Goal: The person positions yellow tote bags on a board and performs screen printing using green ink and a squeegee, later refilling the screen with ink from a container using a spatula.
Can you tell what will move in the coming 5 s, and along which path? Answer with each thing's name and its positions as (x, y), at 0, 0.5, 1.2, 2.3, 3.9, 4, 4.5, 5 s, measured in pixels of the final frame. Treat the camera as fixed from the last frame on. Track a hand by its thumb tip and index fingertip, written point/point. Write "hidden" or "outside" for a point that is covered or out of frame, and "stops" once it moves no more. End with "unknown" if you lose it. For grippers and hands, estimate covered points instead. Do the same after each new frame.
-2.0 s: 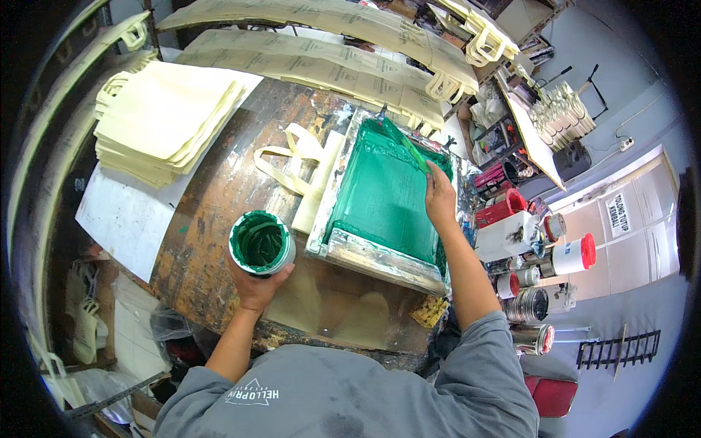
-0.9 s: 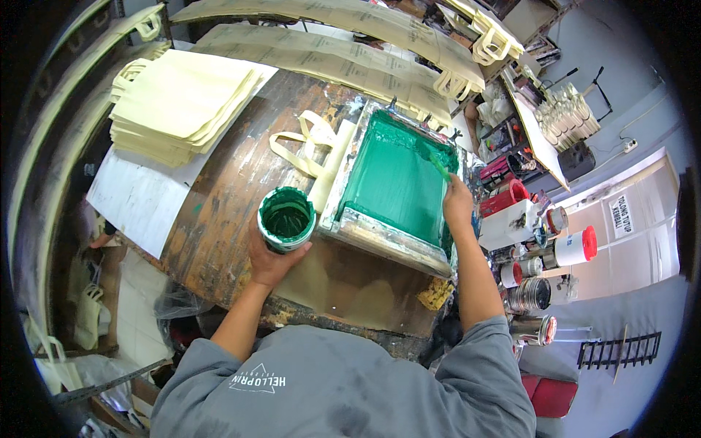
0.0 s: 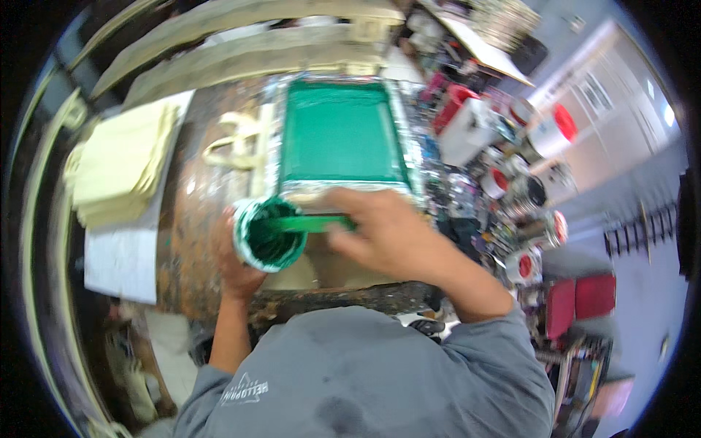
white tub of green ink: (267, 234) (401, 224) (510, 176) (487, 163) stops
green spatula: (307, 223) (456, 222) (516, 184) (509, 181) stops
thin metal spoon: hidden hidden hidden (506, 129) (525, 75) (513, 67) (370, 76) (394, 88)
left hand: (280, 250)/(232, 217) (375, 266)/(345, 192) (327, 283)/(322, 267) (325, 281)/(316, 264) (331, 279)/(321, 264) stops
right hand: (332, 233)/(328, 202) (362, 273)/(403, 191) (464, 185)/(497, 177) (521, 137)/(514, 130) (540, 80)/(545, 84) (529, 73)/(534, 76) (387, 80)/(392, 79) (410, 88)/(416, 89)

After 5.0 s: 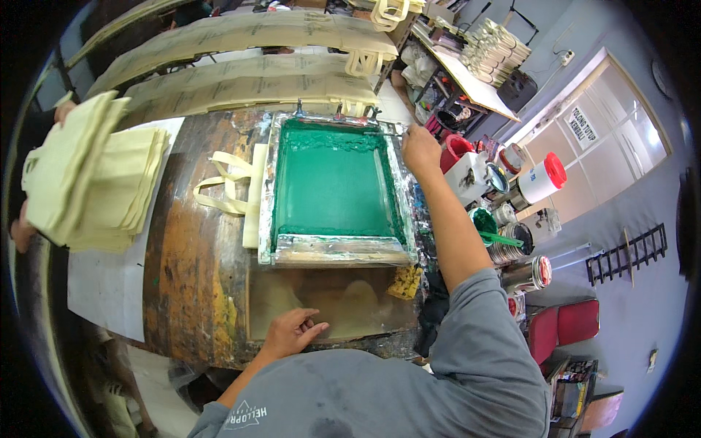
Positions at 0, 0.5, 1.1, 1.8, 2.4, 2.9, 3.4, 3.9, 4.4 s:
thin metal spoon: (389, 134) (522, 134) (501, 182) (525, 158) (386, 113) (388, 126) (397, 125) (517, 172) (504, 186)
right hand: (406, 135)/(411, 136) (542, 145)/(546, 148) (512, 184)/(512, 183) (546, 168)/(550, 174) (409, 109)/(416, 112) (405, 125)/(412, 126) (419, 125)/(426, 128) (538, 175)/(542, 178) (516, 184)/(519, 187)

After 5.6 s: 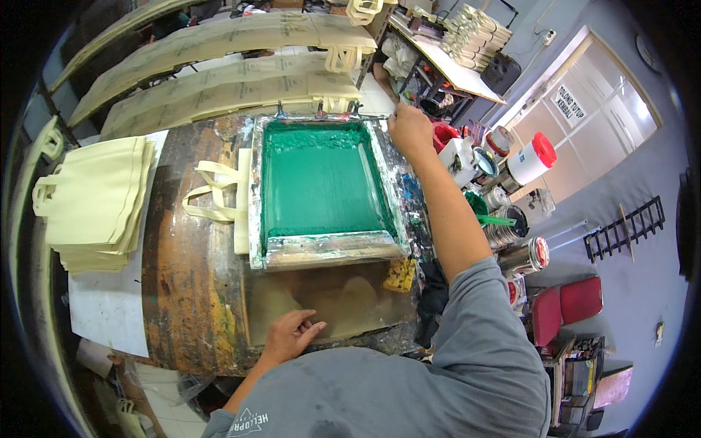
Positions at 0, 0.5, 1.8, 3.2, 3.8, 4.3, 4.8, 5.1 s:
green spatula: (494, 220) (494, 220) (494, 220) (494, 220) (494, 220) (494, 220) (482, 217) (480, 204)
thin metal spoon: (372, 117) (464, 98) (494, 118) (496, 163) hidden hidden hidden hidden
right hand: (392, 114)/(399, 115) (482, 103)/(487, 109) (511, 125)/(515, 132) (505, 163)/(505, 162) (468, 195)/(471, 178) (347, 271)/(333, 244) (492, 223)/(500, 214) (493, 203)/(503, 198)

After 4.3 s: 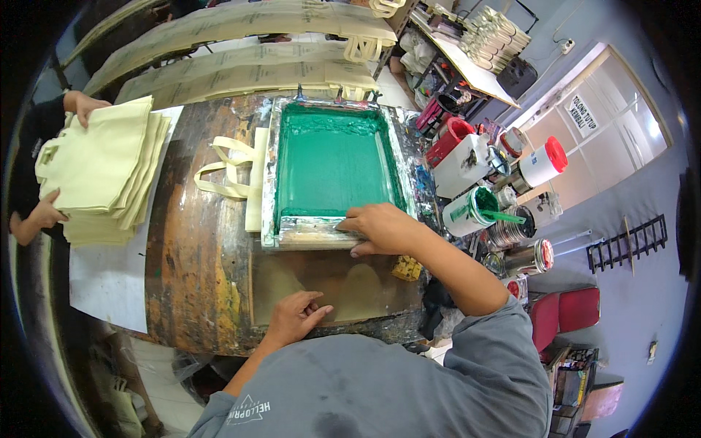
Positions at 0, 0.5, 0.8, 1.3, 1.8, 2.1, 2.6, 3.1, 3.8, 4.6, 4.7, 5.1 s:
green spatula: (502, 217) (492, 213) (491, 199) (494, 172) (385, 136) (374, 140) (306, 131) (368, 136) (307, 140) (375, 134) (362, 132) (318, 130)
right hand: (357, 256)/(344, 228) (500, 220)/(509, 212) (503, 200)/(513, 196) (523, 189)/(531, 188) (393, 150)/(395, 147) (378, 159)/(378, 151) (325, 156)/(319, 144) (381, 160)/(377, 149) (327, 160)/(319, 148) (377, 146)/(378, 139) (364, 146)/(366, 139) (339, 151)/(333, 138)

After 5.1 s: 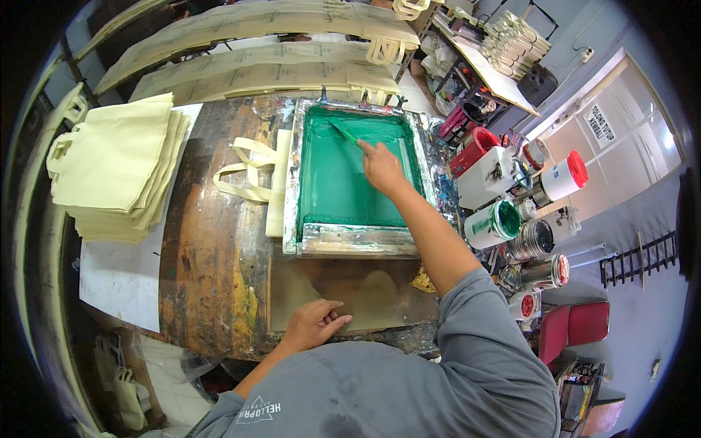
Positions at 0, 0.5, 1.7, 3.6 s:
green spatula: (346, 135) (364, 149) (393, 167) (545, 195)
right hand: (365, 157)/(359, 143) (395, 163)/(379, 154) (416, 184)/(412, 178) (577, 204)/(574, 219)

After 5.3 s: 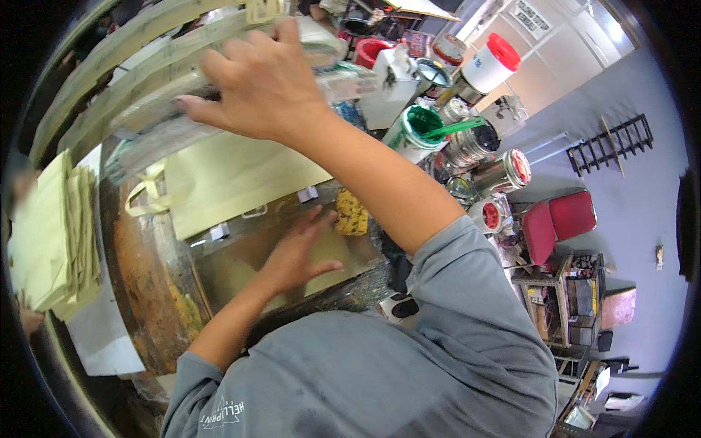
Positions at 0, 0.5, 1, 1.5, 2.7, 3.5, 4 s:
wooden squeegee: (208, 74) (194, 53) (203, 49) (220, 110) (218, 78) (237, 91) (245, 130)
green-inked printing screen frame: (230, 109) (226, 80) (217, 83) (232, 123) (252, 156) stops
stained yellow sponge: (350, 214) (417, 206) hidden hidden hidden hidden (426, 181)
left hand: (332, 253)/(326, 215) (408, 227)/(414, 199) (295, 252)/(286, 235) (179, 195)/(147, 173) (216, 82)/(195, 77) (224, 95)/(199, 100) (231, 135)/(202, 142)
right hand: (190, 111)/(225, 82) (157, 105)/(201, 68) (166, 80)/(206, 51) (236, 122)/(237, 83) (244, 72)/(238, 60) (266, 93)/(265, 70) (281, 133)/(277, 109)

